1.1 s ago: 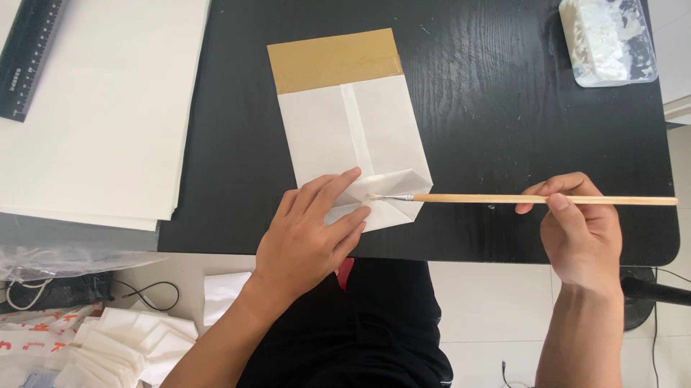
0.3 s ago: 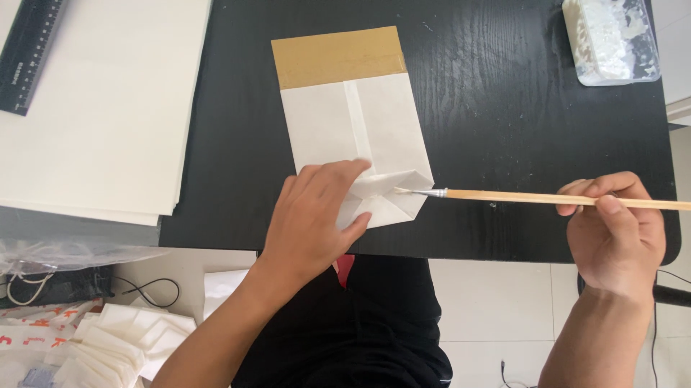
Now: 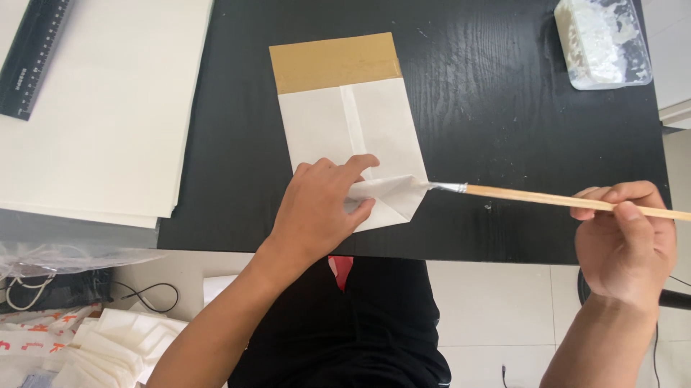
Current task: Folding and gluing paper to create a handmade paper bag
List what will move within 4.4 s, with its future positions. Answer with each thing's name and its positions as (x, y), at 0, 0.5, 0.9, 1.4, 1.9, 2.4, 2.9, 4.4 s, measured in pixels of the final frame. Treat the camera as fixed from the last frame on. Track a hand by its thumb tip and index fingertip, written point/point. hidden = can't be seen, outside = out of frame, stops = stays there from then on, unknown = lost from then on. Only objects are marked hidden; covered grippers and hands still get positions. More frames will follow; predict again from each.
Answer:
white paper bag with brown top band: (348, 131) (351, 132) (353, 132) (356, 131) (356, 132) (355, 135) (357, 150) (340, 211)
wooden-handled glue brush: (567, 202) (613, 159) (675, 94) (678, 86) (648, 88) (623, 95) stops
left hand: (368, 199)/(374, 168) (367, 202)/(375, 171) (368, 202)/(369, 173) (368, 203)/(361, 187) (371, 206)/(378, 185) (363, 202)/(376, 186) (377, 238)/(373, 218) (270, 269)/(290, 278)
right hand: (618, 201)/(605, 201) (688, 196)/(673, 190) outside (675, 103)/(682, 96) (647, 111)/(647, 99) (589, 149)/(651, 103) (449, 306)/(434, 299) (400, 291)/(389, 268)

